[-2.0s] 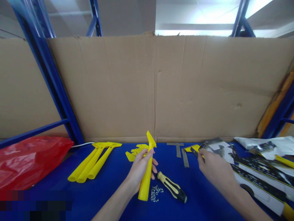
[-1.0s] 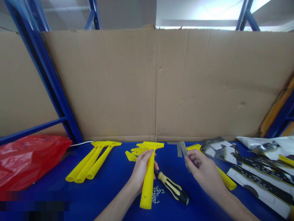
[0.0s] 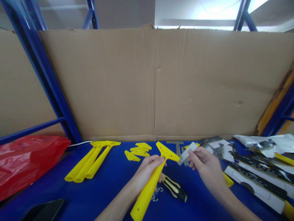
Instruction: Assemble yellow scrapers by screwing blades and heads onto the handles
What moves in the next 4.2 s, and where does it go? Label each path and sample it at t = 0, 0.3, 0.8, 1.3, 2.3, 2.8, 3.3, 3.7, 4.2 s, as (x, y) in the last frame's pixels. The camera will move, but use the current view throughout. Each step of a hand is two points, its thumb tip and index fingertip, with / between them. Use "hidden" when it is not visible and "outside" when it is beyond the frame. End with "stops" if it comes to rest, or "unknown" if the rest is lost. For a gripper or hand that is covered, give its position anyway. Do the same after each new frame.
yellow scraper handle: (153, 180) (153, 180) (153, 180) (154, 183) (178, 191) (179, 192) (183, 194) (177, 189) (171, 184)
metal scraper blade: (187, 153) (185, 149) (181, 151) (186, 151) (176, 159) (176, 160) (176, 165) (169, 157) (164, 151)
left hand: (165, 156)/(166, 164) (165, 156)/(166, 164) (165, 156)/(166, 165) (164, 157)/(164, 157) (184, 177)/(180, 170) (187, 180)/(182, 171) (169, 157)/(169, 165) (160, 152)/(161, 157) (159, 151)/(158, 152)
right hand: (186, 149)/(191, 155) (186, 152)/(194, 156) (185, 150)/(187, 155) (187, 150)/(188, 151) (180, 157)/(182, 162) (177, 157)/(178, 161) (174, 161)/(176, 164) (172, 156)/(172, 165) (168, 153)/(166, 158)

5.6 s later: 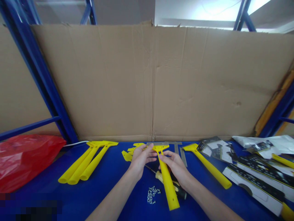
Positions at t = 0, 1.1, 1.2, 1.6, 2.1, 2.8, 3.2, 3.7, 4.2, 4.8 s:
yellow scraper handle: (166, 176) hidden hidden (182, 170) (180, 169) (176, 172) (169, 172) (167, 178) (166, 173) (165, 173)
metal scraper blade: (158, 144) (165, 144) (166, 143) (172, 141) (171, 141) (168, 142) (161, 142) (158, 146) (156, 144) (157, 144)
black and yellow screwdriver: (163, 180) (163, 180) (163, 180) (168, 184) (159, 168) (119, 150) (114, 152) stops
left hand: (154, 144)/(152, 146) (159, 147)/(159, 152) (161, 155)/(161, 157) (163, 184)/(168, 173) (159, 173)/(160, 170) (122, 148)/(118, 152) (146, 139)/(144, 146) (154, 145)/(151, 153) (153, 144)/(151, 151) (139, 141)/(139, 145)

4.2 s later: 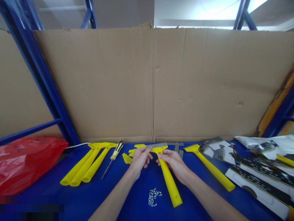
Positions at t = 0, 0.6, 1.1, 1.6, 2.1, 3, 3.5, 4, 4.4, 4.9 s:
yellow scraper head plate: hidden (141, 153) (137, 154) (136, 148) (136, 142) (154, 139) (159, 145) (157, 146) stops
left hand: (154, 145)/(151, 153) (139, 142)/(140, 146) (140, 155)/(144, 151) (137, 146)/(136, 146) (132, 140)/(129, 137) (146, 138)/(147, 139) (153, 141)/(154, 144) (152, 145)/(150, 144) (154, 146)/(152, 145) (150, 142)/(148, 141)

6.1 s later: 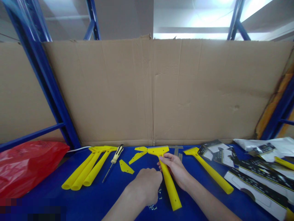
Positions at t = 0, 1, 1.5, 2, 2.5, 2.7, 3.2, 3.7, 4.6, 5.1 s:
yellow scraper handle: (167, 177) (168, 178) (168, 178) (168, 178) (169, 177) (169, 177) (169, 177) (168, 177) (171, 177) (145, 138)
yellow scraper head plate: (158, 150) (159, 151) (159, 151) (158, 150) (159, 150) (159, 150) (160, 150) (160, 150) (160, 151) (152, 145)
left hand: (152, 193)/(157, 196) (151, 151)/(152, 153) (150, 151)/(151, 151) (151, 151)/(150, 152) (148, 152)/(153, 146) (147, 155)/(152, 142) (150, 157)/(156, 148) (149, 158)/(158, 150) (155, 159)/(160, 153) (149, 151)/(151, 150)
right hand: (158, 157)/(161, 157) (158, 157)/(161, 158) (158, 157)/(160, 157) (158, 158)/(161, 158) (158, 157)/(161, 157) (158, 157)/(161, 157) (158, 157)/(161, 157) (159, 157)/(161, 157) (160, 155)/(159, 158) (159, 162)/(155, 161)

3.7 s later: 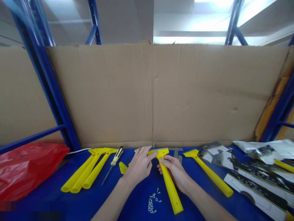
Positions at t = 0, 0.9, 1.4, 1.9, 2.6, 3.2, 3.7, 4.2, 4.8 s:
yellow scraper handle: (168, 180) (171, 180) (145, 140) (136, 145) (137, 147) (138, 147) (138, 147) (139, 147) (143, 148)
metal scraper blade: hidden hidden hidden (153, 152) (154, 153) (155, 154) (155, 154) (156, 154) (161, 154)
yellow scraper head plate: (159, 152) (160, 153) (152, 147) hidden hidden hidden hidden hidden hidden
small silver screw: hidden hidden hidden hidden hidden (154, 192) (153, 189) (153, 183) (157, 165)
left hand: (148, 160)/(157, 152) (154, 161)/(160, 155) (148, 153)/(151, 152) (151, 154)/(151, 153) (151, 156)/(152, 155) (151, 158)/(152, 156) (151, 158)/(153, 156) (153, 158)/(153, 156) (156, 161)/(158, 157)
right hand: (158, 159)/(161, 159) (159, 157)/(159, 160) (158, 164)/(155, 163) (160, 188)/(152, 191) (159, 193)/(154, 194) (157, 192)/(151, 191) (157, 189)/(153, 190) (154, 183)/(151, 184) (157, 164)/(154, 166)

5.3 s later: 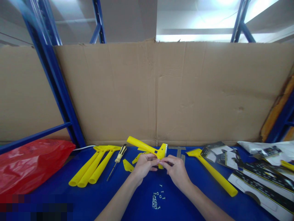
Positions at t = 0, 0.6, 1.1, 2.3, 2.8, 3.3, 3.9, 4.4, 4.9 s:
metal scraper blade: (166, 152) (165, 152) (166, 153) (165, 153) (164, 154) (164, 152) (165, 158) stops
right hand: (161, 161)/(158, 163) (160, 160)/(163, 163) (158, 159)/(165, 163) (159, 160)/(164, 160) (163, 157)/(164, 159) (148, 164)/(145, 166) (110, 170)/(108, 164) (107, 171)/(106, 159) (108, 170)/(105, 163)

